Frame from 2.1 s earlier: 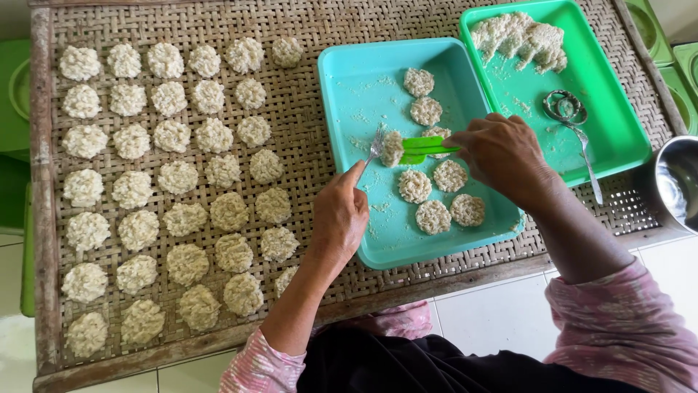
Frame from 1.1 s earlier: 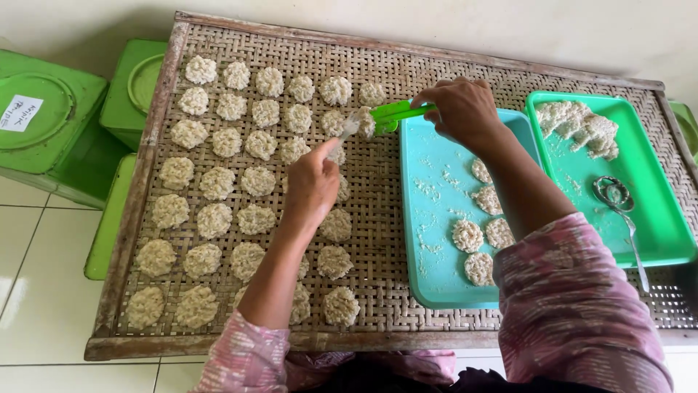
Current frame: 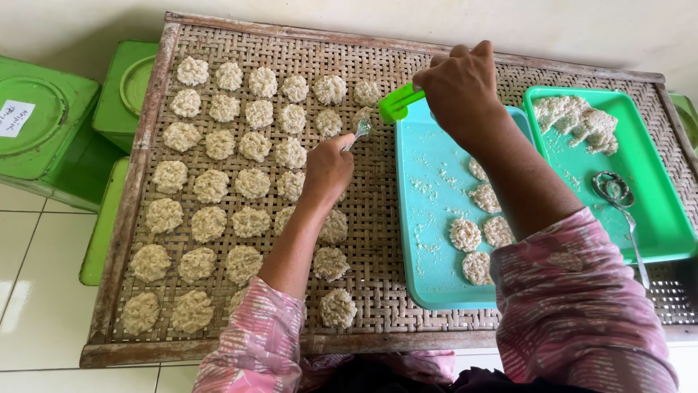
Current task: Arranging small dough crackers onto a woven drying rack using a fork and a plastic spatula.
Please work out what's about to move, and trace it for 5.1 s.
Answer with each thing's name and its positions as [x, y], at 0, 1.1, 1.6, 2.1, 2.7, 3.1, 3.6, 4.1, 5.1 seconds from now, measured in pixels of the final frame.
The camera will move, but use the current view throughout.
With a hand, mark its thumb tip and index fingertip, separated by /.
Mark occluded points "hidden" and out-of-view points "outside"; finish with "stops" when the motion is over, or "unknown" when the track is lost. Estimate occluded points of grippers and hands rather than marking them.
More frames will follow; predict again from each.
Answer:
metal fork: [360, 131] [350, 128] [357, 141] [359, 153] [356, 143] [354, 139] [352, 132] [352, 137] [440, 231]
green plastic spatula: [401, 100] [391, 106] [390, 120] [385, 114] [380, 106] [390, 114] [386, 122] [393, 114] [526, 230]
left hand: [341, 157]/[349, 135] [334, 158]/[343, 134] [341, 161]/[348, 148] [342, 174]/[354, 155] [340, 165]/[349, 146] [338, 161]/[346, 143] [336, 154]/[345, 141] [332, 159]/[344, 141] [415, 266]/[425, 235]
right hand: [440, 79]/[427, 79] [439, 101]/[439, 116] [436, 122]/[437, 129] [429, 113]/[420, 105] [415, 88]/[413, 93] [434, 102]/[427, 104] [437, 113]/[423, 112] [442, 106]/[439, 115] [571, 240]/[564, 231]

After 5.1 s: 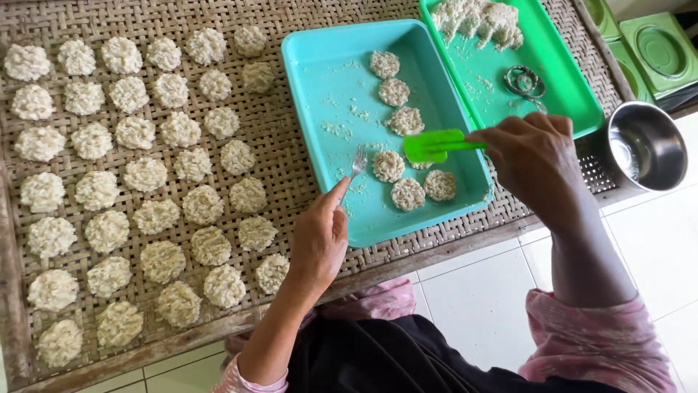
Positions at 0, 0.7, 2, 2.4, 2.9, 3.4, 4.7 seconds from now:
metal fork: [356, 169] [351, 172] [348, 162] [332, 160] [333, 162] [341, 171] [361, 184]
green plastic spatula: [438, 145] [398, 134] [380, 90] [360, 93] [395, 112] [414, 148] [424, 149]
left hand: [340, 212]/[342, 178] [333, 212]/[333, 177] [338, 210]/[319, 174] [326, 207]/[293, 176] [328, 207]/[297, 172] [332, 214]/[306, 174] [346, 218]/[336, 173]
right hand: [479, 145]/[472, 137] [451, 116]/[439, 125] [418, 61]/[401, 51] [392, 48]/[372, 51] [430, 86]/[419, 85] [472, 138]/[453, 136] [482, 137]/[461, 136]

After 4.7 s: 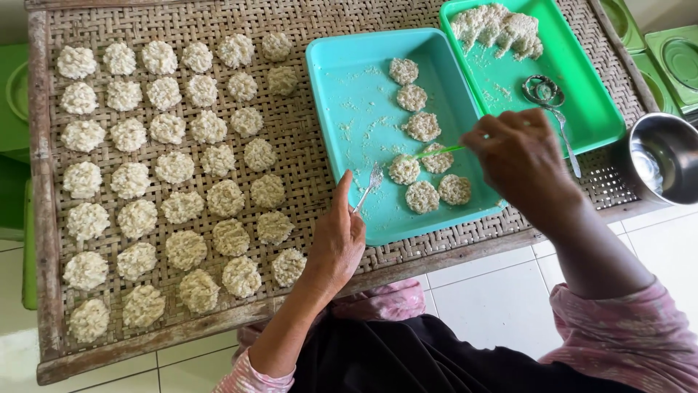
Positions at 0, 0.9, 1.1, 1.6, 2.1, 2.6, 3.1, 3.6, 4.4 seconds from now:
metal fork: [371, 186] [376, 195] [378, 192] [376, 193] [372, 192] [248, 159] [243, 138] [257, 127] [267, 131]
green plastic spatula: [434, 152] [431, 130] [430, 130] [428, 132] [413, 152] [348, 80] [290, 96] [290, 93] [279, 79]
round dough cracker: [404, 168] [404, 168] [404, 168] [404, 168] [391, 175] [305, 97] [264, 117] [264, 112] [269, 116]
left hand: [355, 218]/[346, 173] [358, 230]/[365, 205] [358, 229]/[363, 205] [352, 231]/[362, 206] [352, 234]/[358, 204] [231, 214]/[235, 179] [229, 185]/[236, 157] [245, 169]/[252, 141] [255, 167]/[261, 143]
right hand: [492, 140]/[471, 139] [465, 122]/[458, 111] [466, 121]/[457, 110] [459, 122]/[454, 109] [438, 148]/[434, 139] [382, 88]/[379, 72] [319, 90]/[313, 74] [321, 84]/[310, 72] [322, 46]/[313, 49]

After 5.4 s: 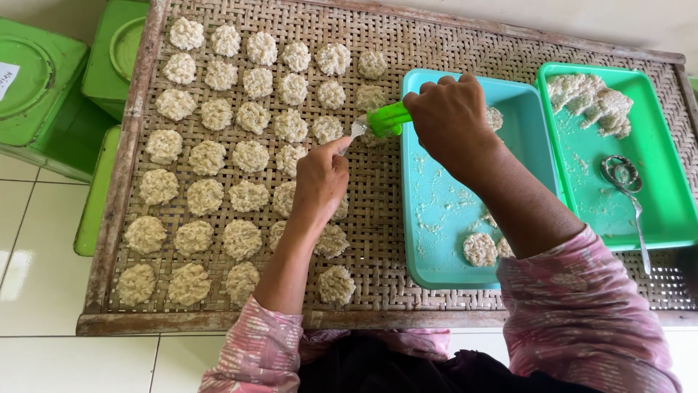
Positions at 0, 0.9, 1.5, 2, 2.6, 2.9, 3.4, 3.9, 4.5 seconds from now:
green plastic spatula: [389, 118] [388, 104] [396, 115] [394, 124] [394, 107] [392, 114] [388, 112] [385, 114] [389, 121]
left hand: [336, 161]/[346, 140] [332, 172]/[342, 151] [331, 156]/[339, 135] [333, 162]/[341, 138] [347, 164]/[356, 147] [342, 175]/[352, 151] [339, 173]/[349, 150] [337, 168]/[344, 146] [337, 165]/[342, 143]
right hand: [432, 109]/[432, 112] [434, 89]/[435, 92] [433, 81]/[428, 92] [435, 96]/[426, 104] [437, 84]/[424, 95] [431, 97]/[420, 103] [424, 94]/[410, 99] [423, 96]/[409, 103] [430, 106]/[413, 109]

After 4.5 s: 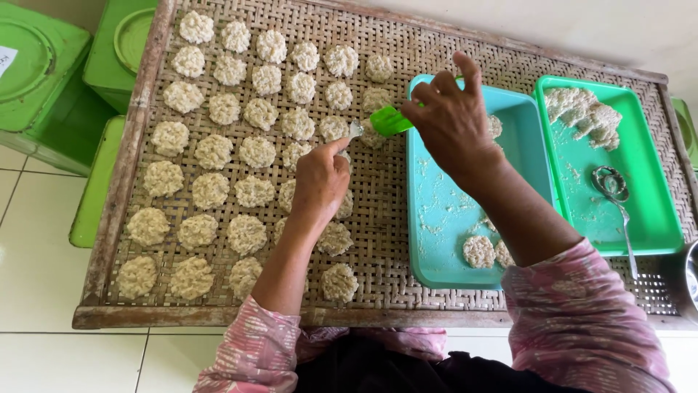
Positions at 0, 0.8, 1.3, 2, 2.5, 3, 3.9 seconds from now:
metal fork: [353, 132] [355, 132] [350, 135] [355, 135] [396, 167] [451, 240] [458, 245]
green plastic spatula: [392, 120] [397, 110] [396, 129] [397, 114] [494, 132] [544, 235] [549, 251]
left hand: [338, 162]/[344, 141] [341, 162]/[348, 139] [333, 162]/[341, 140] [336, 164]/[345, 144] [364, 214]/[382, 185] [415, 278]/[433, 250] [422, 283]/[440, 256]
right hand: [432, 107]/[415, 110] [438, 90]/[424, 100] [440, 111]/[424, 118] [434, 96]/[423, 104] [540, 161]/[535, 142] [588, 259]/[580, 236] [601, 260]/[588, 253]

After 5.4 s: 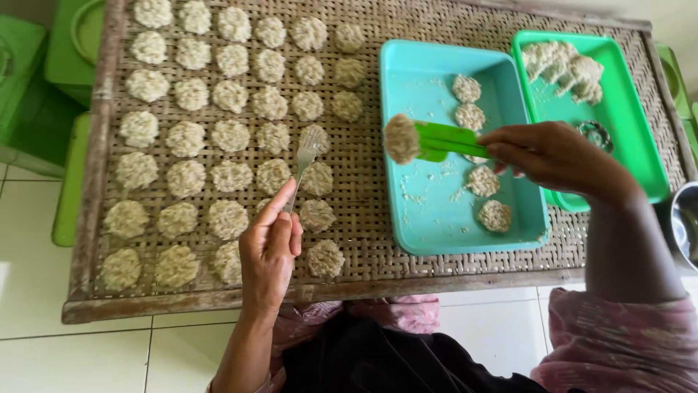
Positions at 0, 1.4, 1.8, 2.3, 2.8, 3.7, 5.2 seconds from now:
metal fork: [303, 162] [334, 160] [334, 160] [331, 161] [331, 161] [323, 162] [328, 177]
green plastic spatula: [447, 142] [370, 133] [375, 117] [362, 137] [367, 122] [354, 140] [365, 147]
round dough cracker: [400, 139] [341, 143] stops
left hand: [285, 221]/[293, 182] [313, 200]/[324, 171] [315, 197]/[323, 169] [309, 199]/[319, 171] [306, 200]/[318, 176] [302, 198]/[314, 174] [305, 209]/[319, 187]
right hand: [494, 150]/[477, 147] [407, 126]/[416, 134] [417, 115]/[421, 117] [410, 141]/[404, 139] [427, 130]/[412, 127] [406, 137]/[388, 139] [415, 129]/[392, 134]

